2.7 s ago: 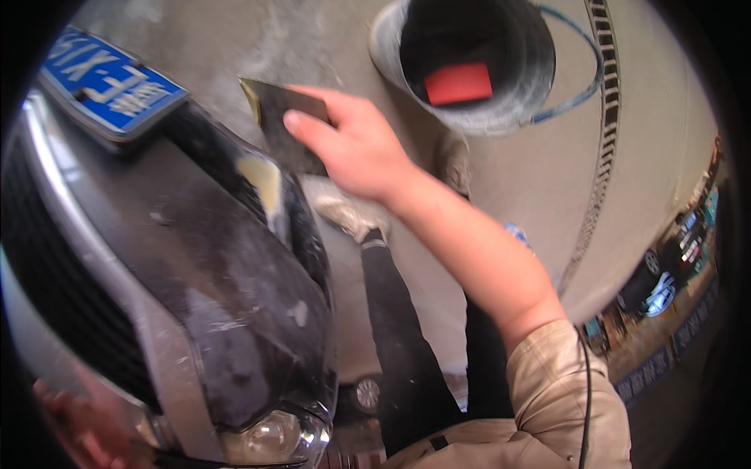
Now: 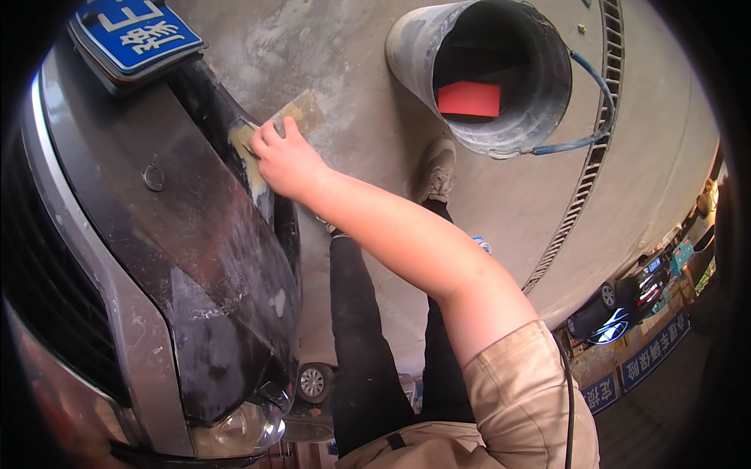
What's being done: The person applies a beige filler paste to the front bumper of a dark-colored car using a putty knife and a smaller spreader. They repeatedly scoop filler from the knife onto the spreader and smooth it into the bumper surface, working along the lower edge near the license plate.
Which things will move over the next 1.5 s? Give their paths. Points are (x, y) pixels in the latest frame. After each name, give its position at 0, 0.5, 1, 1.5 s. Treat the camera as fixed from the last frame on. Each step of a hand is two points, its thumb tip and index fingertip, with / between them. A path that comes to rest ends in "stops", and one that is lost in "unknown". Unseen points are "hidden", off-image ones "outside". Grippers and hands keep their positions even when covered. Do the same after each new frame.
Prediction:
rectangular metal spreader: (287, 123) (304, 150) (293, 165) (188, 364)
right hand: (271, 165)/(272, 152) (276, 192)/(278, 185) (302, 187)/(279, 178) (263, 386)/(42, 335)

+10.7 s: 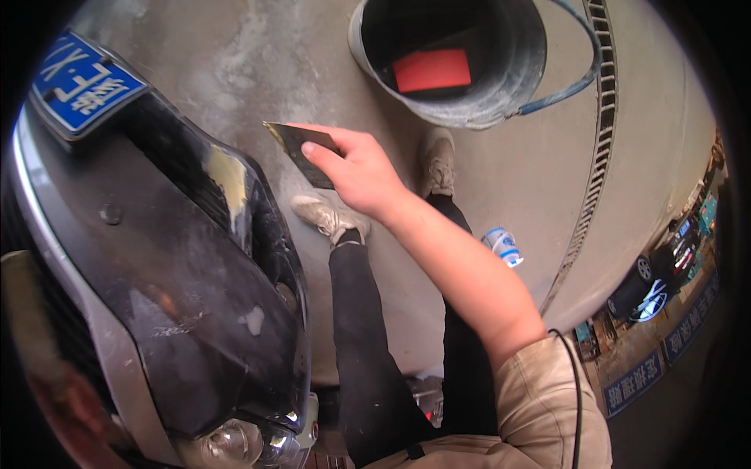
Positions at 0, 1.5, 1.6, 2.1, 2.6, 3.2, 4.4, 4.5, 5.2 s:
rectangular metal spreader: (303, 150) (365, 269) (345, 245) (281, 162) (251, 123) (268, 164) (295, 189) (304, 221) (339, 181)
wide putty knife: hidden (282, 276) (235, 293) (234, 332) (259, 379) (286, 387) (293, 332) (304, 324) (309, 344)
right hand: (305, 148)/(287, 130) (384, 303)/(350, 278) (389, 261)/(361, 232) (245, 158)/(225, 151) (225, 174)/(228, 169) (248, 215)/(252, 212) (305, 202)/(279, 181) (318, 231)/(287, 212) (357, 192)/(329, 175)

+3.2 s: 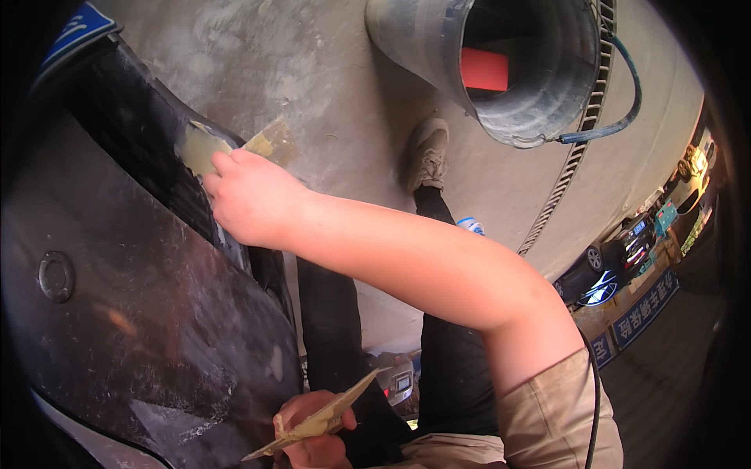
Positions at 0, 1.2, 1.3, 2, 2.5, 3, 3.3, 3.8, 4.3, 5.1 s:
rectangular metal spreader: (261, 148) (330, 197) (353, 247) (362, 180) (274, 141) (255, 208) (259, 231) (388, 299) (279, 117) (228, 128)
wide putty knife: (317, 422) (319, 365) (330, 354) (336, 374) (319, 378) (324, 369) (321, 369) (340, 365) (297, 377) (301, 370)
left hand: (296, 415)/(287, 389) (314, 391)/(338, 356) (319, 379)/(349, 353) (329, 390)/(348, 367) (313, 392)/(340, 360) (317, 392)/(335, 353) (317, 390)/(335, 354) (349, 376)/(351, 358) (303, 382)/(312, 349) (317, 384)/(294, 349)
right hand: (234, 215)/(237, 209) (342, 215)/(306, 185) (370, 259)/(330, 234) (381, 195)/(351, 173) (256, 180)/(226, 156) (264, 228)/(235, 202) (285, 240)/(252, 220) (422, 309)/(403, 316) (244, 190)/(233, 182) (238, 209)/(236, 204)

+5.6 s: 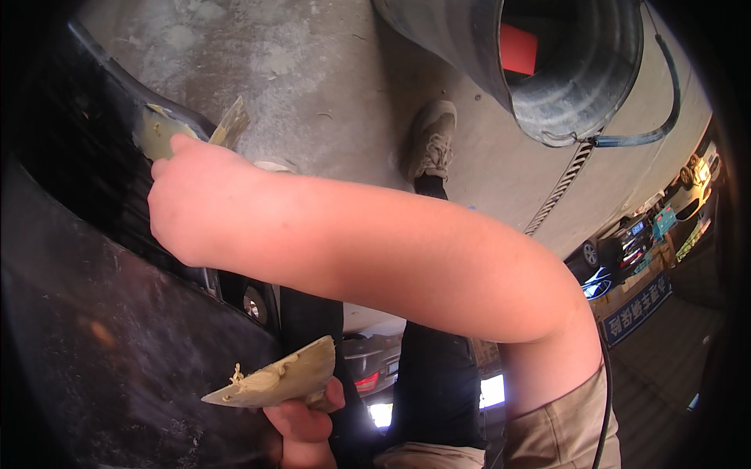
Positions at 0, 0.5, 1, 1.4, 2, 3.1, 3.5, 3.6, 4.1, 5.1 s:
rectangular metal spreader: (224, 131) (235, 208) (385, 319) (220, 57) (217, 108) (381, 357) (264, 114) (250, 76) (195, 90) (247, 154)
wide putty knife: (282, 380) (288, 376) (310, 371) (284, 377) (284, 369) (318, 379) (292, 385) stops
left hand: (304, 402)/(287, 359) (309, 399)/(302, 364) (297, 395)/(319, 364) (313, 390)/(291, 360) (306, 396)/(304, 364) (319, 396)/(328, 360) (322, 387)/(307, 361) (316, 388)/(304, 361) (313, 389)/(298, 352) (293, 413)/(297, 352)
right hand: (205, 236)/(204, 231) (263, 218)/(221, 212) (408, 299)/(362, 300) (179, 156)/(162, 136) (205, 189)/(206, 181) (427, 341)/(393, 348) (257, 159)/(222, 136) (193, 168)/(183, 151) (184, 183)/(185, 180) (207, 247)/(207, 243)

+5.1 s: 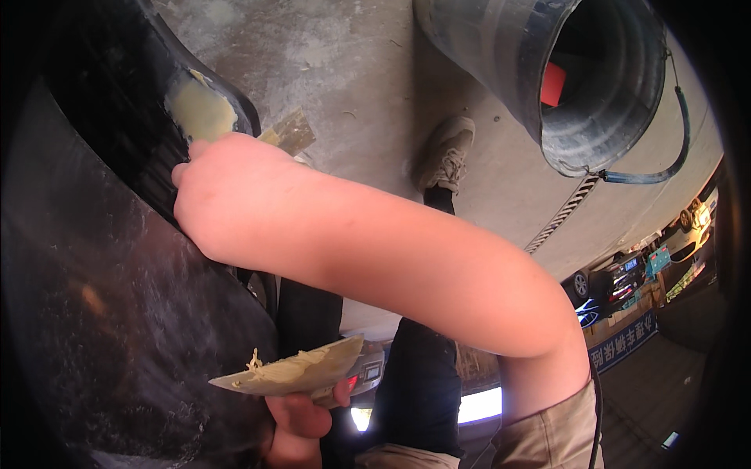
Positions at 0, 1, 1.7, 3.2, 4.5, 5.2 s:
rectangular metal spreader: (282, 138) (423, 253) (419, 195) (285, 168) (310, 136) hidden
wide putty knife: (296, 372) (294, 327) (316, 313) (343, 331) (348, 319) (352, 326)
left hand: (295, 403)/(299, 343) (292, 361)/(324, 353) (312, 342)/(336, 347) (348, 334)/(351, 345) stops
right hand: (227, 225)/(226, 221) (431, 299)/(412, 270) (441, 224)/(408, 198) (257, 269)/(265, 268) (246, 225)/(250, 225) (274, 240)/(277, 242)

